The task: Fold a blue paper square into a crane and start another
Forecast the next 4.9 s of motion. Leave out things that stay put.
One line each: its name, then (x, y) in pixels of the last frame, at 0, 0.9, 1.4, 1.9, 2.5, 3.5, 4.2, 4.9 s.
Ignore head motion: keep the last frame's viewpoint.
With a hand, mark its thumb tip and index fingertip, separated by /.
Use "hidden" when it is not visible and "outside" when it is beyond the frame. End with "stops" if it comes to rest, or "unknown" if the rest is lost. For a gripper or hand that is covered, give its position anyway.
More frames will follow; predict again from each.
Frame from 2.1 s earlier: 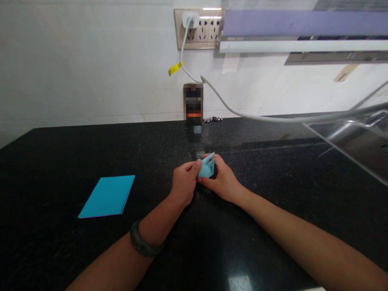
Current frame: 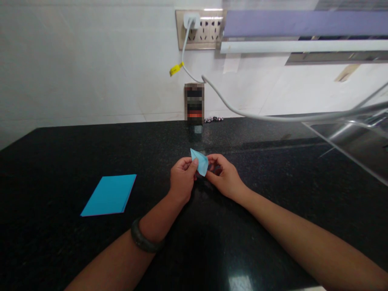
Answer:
light blue folded origami paper: (201, 162) (201, 163) (201, 164) (202, 167) (204, 169) (208, 172) (207, 173) (205, 166)
left hand: (199, 159)/(197, 162) (206, 167)/(197, 159) (209, 167)/(203, 159) (210, 167)/(205, 165) (211, 170)/(210, 170) (213, 175)/(212, 177) (211, 177)/(211, 174) (201, 162)/(201, 162)
right hand: (205, 171)/(205, 160) (206, 167)/(205, 163) (209, 164)/(204, 164) (206, 166)/(203, 166) (206, 165)/(206, 165) (216, 152)/(215, 162) (208, 166)/(211, 166) (208, 165)/(214, 174)

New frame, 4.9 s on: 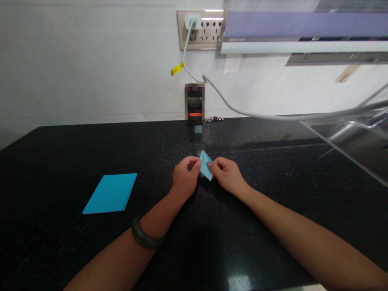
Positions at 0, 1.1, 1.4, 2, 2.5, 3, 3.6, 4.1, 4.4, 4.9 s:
light blue folded origami paper: (206, 166) (203, 171) (203, 171) (202, 169) (202, 168) (203, 171) (203, 172) (202, 173) (200, 171) (197, 167)
left hand: (202, 161)/(202, 161) (205, 166)/(205, 163) (205, 166)/(205, 169) (205, 163)/(203, 163) (201, 159)/(204, 165) (208, 163)/(207, 165) (204, 160)/(205, 167) (203, 160)/(205, 166) (202, 159)/(203, 164) (193, 155)/(197, 159)
right hand: (208, 164)/(215, 174) (204, 168)/(205, 168) (208, 169)/(209, 176) (207, 162)/(208, 165) (204, 170)/(207, 166) (204, 171)/(208, 167) (204, 173)/(206, 169) (201, 175)/(210, 177) (201, 179)/(210, 178) (204, 187)/(207, 180)

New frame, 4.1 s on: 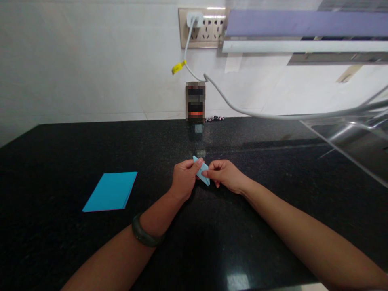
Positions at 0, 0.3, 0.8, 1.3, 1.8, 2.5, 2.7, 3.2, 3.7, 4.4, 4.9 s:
light blue folded origami paper: (202, 171) (201, 170) (197, 166) (200, 161) (201, 164) (201, 157) (201, 158) (198, 155) (209, 172) (211, 175) (207, 175)
left hand: (204, 159)/(205, 165) (202, 157)/(204, 163) (194, 153)/(197, 158) (202, 158)/(201, 163) (204, 159)/(203, 167) (201, 157)/(199, 166) (206, 160)/(203, 166) (205, 160)/(202, 162) (208, 162)/(209, 161) (209, 160)/(213, 167) (205, 161)/(214, 166)
right hand: (201, 174)/(210, 176) (201, 178)/(210, 177) (204, 186)/(207, 178) (206, 168)/(211, 171) (207, 162)/(210, 175) (209, 162)/(209, 166) (208, 165)/(208, 167) (204, 169)/(209, 169) (212, 159)/(215, 162) (210, 159)/(208, 160) (211, 160)/(207, 162)

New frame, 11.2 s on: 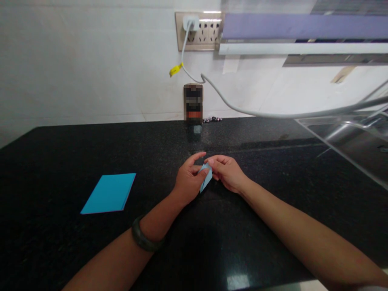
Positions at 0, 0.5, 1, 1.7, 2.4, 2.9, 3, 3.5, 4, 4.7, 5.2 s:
light blue folded origami paper: (207, 176) (206, 174) (204, 161) (204, 163) (206, 160) (207, 161) (207, 166) (204, 163) (209, 166) (209, 169) (209, 170)
left hand: (211, 169)/(206, 154) (211, 169)/(201, 152) (207, 165)/(203, 169) (203, 160)/(204, 165) (201, 156)/(208, 165) (206, 163)/(207, 163) (206, 164)/(207, 163) (203, 161)/(204, 163) (206, 163)/(207, 165) stops
right hand: (208, 161)/(206, 164) (208, 163)/(207, 164) (209, 161)/(211, 158) (206, 161)/(209, 166) (208, 160)/(211, 165) (212, 159)/(216, 140) (209, 164)/(205, 157) (211, 159)/(211, 158) (210, 161)/(211, 161) (209, 162)/(210, 164) (208, 162)/(209, 165)

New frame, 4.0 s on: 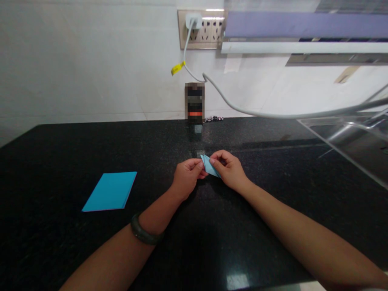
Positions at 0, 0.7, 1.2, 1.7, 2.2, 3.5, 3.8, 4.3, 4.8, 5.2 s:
light blue folded origami paper: (209, 166) (210, 169) (210, 170) (210, 171) (209, 172) (206, 172) (206, 171) (206, 172) (203, 169) (199, 166)
left hand: (206, 162)/(208, 164) (205, 163)/(208, 165) (207, 164)/(209, 165) (207, 163)/(209, 167) (204, 159)/(205, 167) (201, 159)/(202, 169) (200, 157)/(200, 169) (201, 158)/(201, 169) (198, 157)/(199, 169) (191, 154)/(192, 163)
right hand: (211, 160)/(211, 161) (209, 162)/(211, 163) (209, 162)/(210, 164) (209, 163)/(209, 165) (208, 160)/(206, 163) (203, 167)/(207, 173) (205, 166)/(209, 172) (205, 169)/(210, 175) (208, 175)/(211, 177) (213, 175)/(213, 177)

